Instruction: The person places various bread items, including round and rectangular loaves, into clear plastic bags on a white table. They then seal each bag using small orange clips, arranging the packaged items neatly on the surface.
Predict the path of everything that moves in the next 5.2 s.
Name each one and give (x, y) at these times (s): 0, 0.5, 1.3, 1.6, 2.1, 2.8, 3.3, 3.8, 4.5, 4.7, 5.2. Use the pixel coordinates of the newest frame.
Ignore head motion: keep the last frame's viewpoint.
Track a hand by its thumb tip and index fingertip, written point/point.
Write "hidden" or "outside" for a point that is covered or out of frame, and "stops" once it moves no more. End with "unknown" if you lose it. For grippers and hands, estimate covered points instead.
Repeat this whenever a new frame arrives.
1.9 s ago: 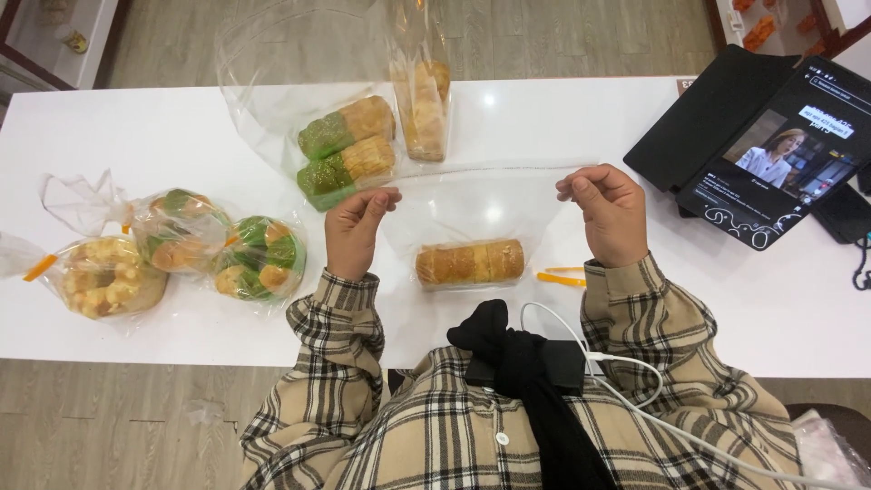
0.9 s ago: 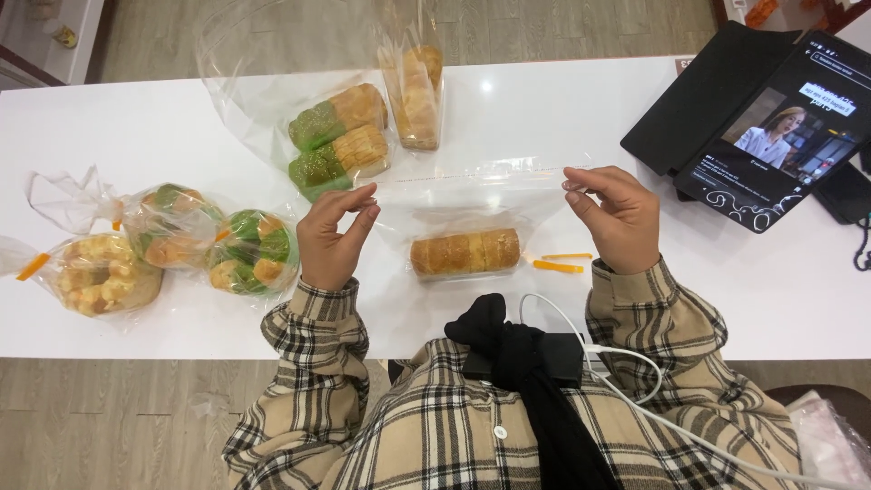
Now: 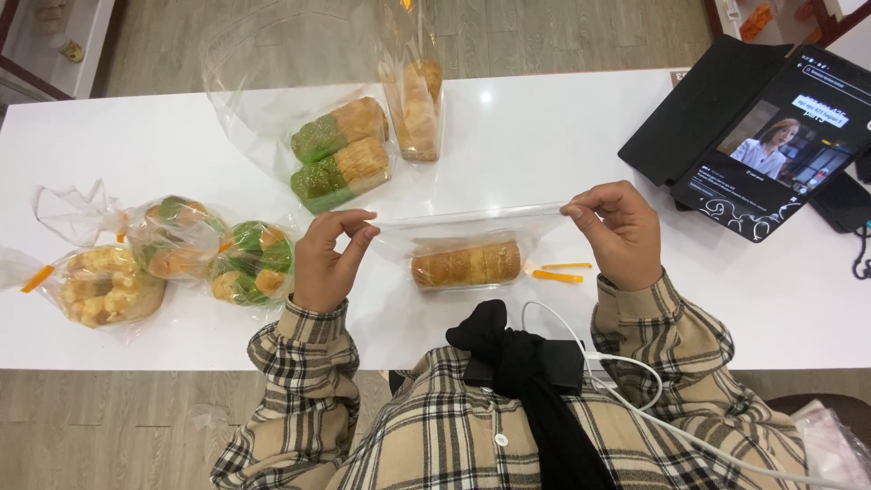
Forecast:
left hand: (372, 227)/(371, 220) (375, 237)/(384, 228) (383, 237)/(388, 232) (386, 239)/(389, 235) (379, 244)/(387, 234) (384, 243)/(389, 236) (377, 238)/(384, 235) (385, 249)/(387, 233) (377, 237)/(379, 230) (375, 238)/(386, 237) (387, 245)/(392, 232)
right hand: (573, 204)/(578, 201) (573, 218)/(560, 211) (572, 218)/(563, 217) (573, 219)/(563, 222) (575, 225)/(560, 229) (559, 230)/(554, 226) (570, 230)/(562, 231) (555, 238)/(553, 225) (567, 230)/(561, 227) (569, 231)/(555, 233) (556, 239)/(553, 231)

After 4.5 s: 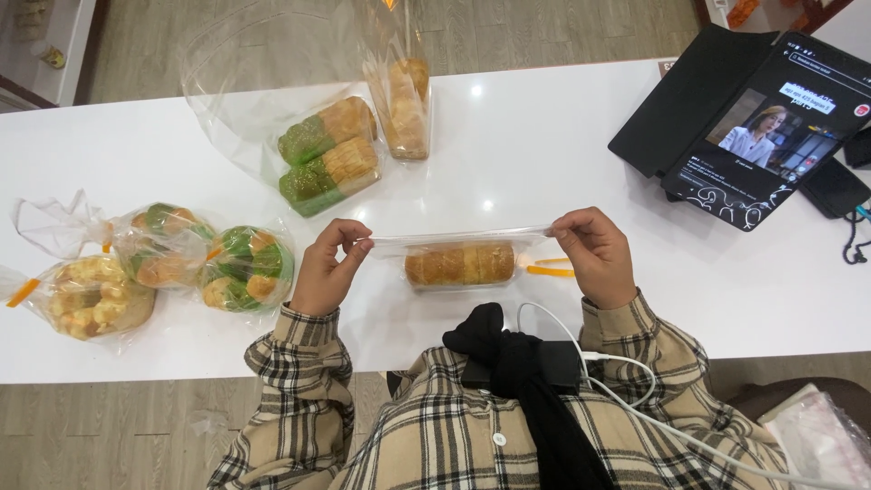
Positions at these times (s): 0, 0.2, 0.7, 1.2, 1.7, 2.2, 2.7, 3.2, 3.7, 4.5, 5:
left hand: (369, 240)/(370, 233) (367, 241)/(378, 240) (379, 249)/(384, 235) (372, 244)/(377, 231) (380, 258)/(383, 236) (381, 242)/(384, 235) stops
right hand: (559, 227)/(553, 225) (562, 228)/(548, 230) (549, 236)/(546, 229) (555, 233)/(546, 227) (545, 245)/(544, 230) (549, 233)/(542, 229) (559, 230)/(545, 230) (542, 237)/(540, 223) (545, 231)/(539, 223) stops

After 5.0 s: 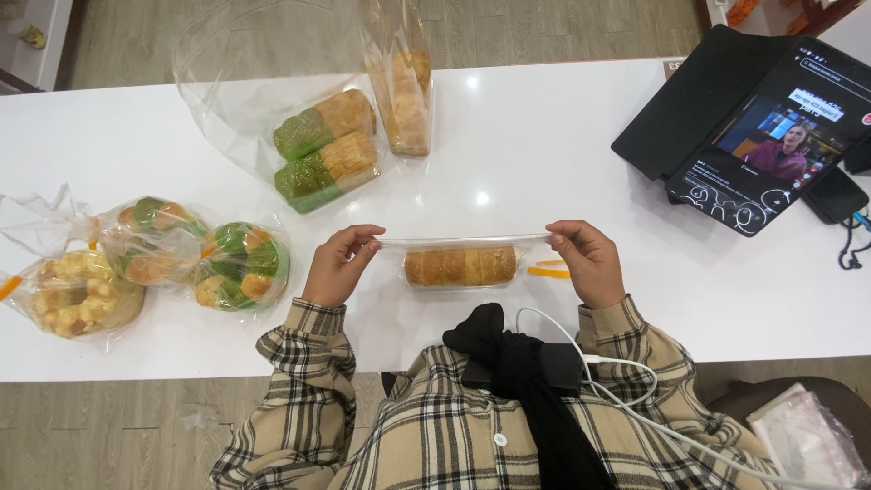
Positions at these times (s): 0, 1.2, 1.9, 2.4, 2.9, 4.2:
right hand: (554, 237)/(547, 230) (549, 239)/(544, 230) (554, 235)/(542, 235) (557, 242)/(547, 242) (546, 251)/(546, 238) (546, 254)/(543, 242)

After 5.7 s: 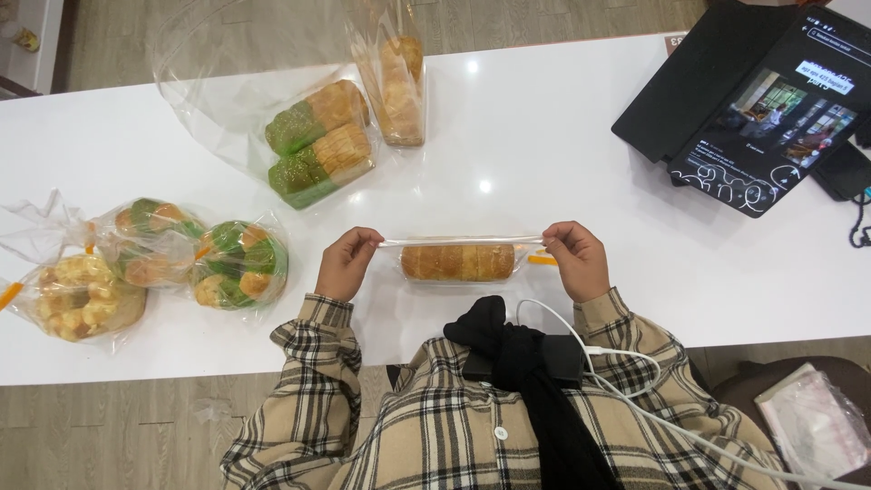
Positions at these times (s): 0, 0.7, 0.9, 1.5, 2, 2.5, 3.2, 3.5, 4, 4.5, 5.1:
left hand: (372, 241)/(379, 239) (382, 249)/(385, 232) (382, 246)/(385, 233) (380, 245)/(386, 238) (380, 246)/(386, 242) (380, 246)/(385, 239) (378, 253)/(374, 244) (381, 252)/(381, 239) (385, 255)/(384, 242) (380, 248)/(376, 237) (384, 256)/(383, 250)
right hand: (548, 239)/(544, 234) (536, 248)/(539, 230) (536, 246)/(538, 231) (538, 244)/(540, 239) (540, 246)/(537, 243) stops

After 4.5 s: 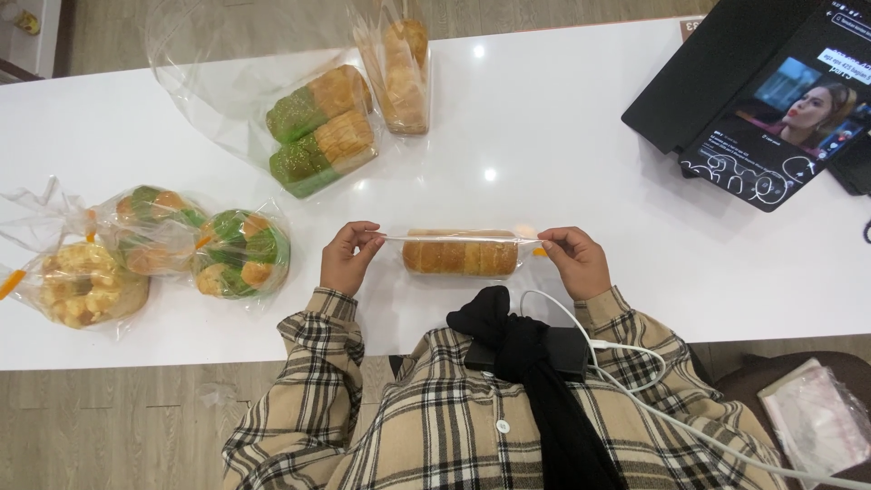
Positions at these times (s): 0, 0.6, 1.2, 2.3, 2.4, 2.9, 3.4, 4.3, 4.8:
orange twist-tie clip: (540, 252) (540, 252) (540, 252) (540, 252) (540, 252) (558, 241) (550, 248) stops
left hand: (381, 239)/(377, 228) (386, 247)/(385, 241) (409, 233)/(400, 227) (520, 246)/(521, 239) (519, 247)/(521, 239) (521, 246)/(523, 240) (523, 247)/(525, 241) (527, 260)/(530, 249) (533, 261)/(528, 253)
right hand: (544, 243)/(541, 237) (545, 243)/(543, 237) (545, 243)/(541, 237) (575, 242)/(577, 222) (578, 251)/(578, 236) (559, 261)/(556, 242) (545, 263)/(539, 235) (526, 269)/(538, 259) (527, 265)/(534, 255)

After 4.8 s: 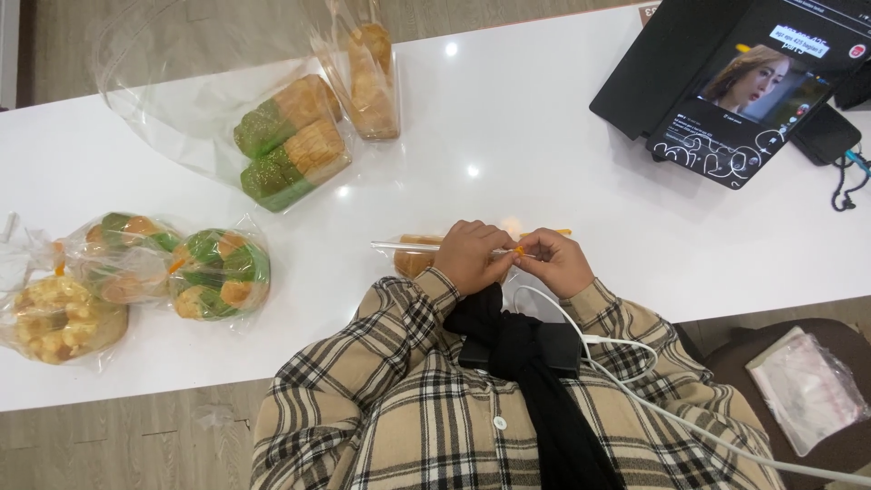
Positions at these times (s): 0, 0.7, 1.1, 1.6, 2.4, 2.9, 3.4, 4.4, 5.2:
golden loaf in clear plastic bag: (450, 256) (444, 255) (445, 256) (442, 256) (443, 258) (446, 254) (451, 253) (451, 252) (460, 232)
orange twist-tie clip: (519, 250) (510, 249) (509, 248) (508, 253) (516, 260) (516, 253) (516, 241) (518, 231) (480, 170)
left hand: (513, 256)/(508, 249) (511, 251)/(509, 249) (508, 250)/(508, 247) (505, 258)/(505, 246) (519, 257)/(512, 253) (515, 254)/(510, 247) (478, 244)/(473, 236) (496, 234)/(492, 222) (446, 287)/(438, 283)
right hand: (507, 261)/(513, 250) (514, 252)/(513, 247) (514, 250)/(514, 251) (513, 255)/(511, 251) (527, 255)/(532, 258) (527, 249)/(537, 251) (527, 235)/(524, 231) (523, 224)/(518, 219) (496, 159)/(489, 156)

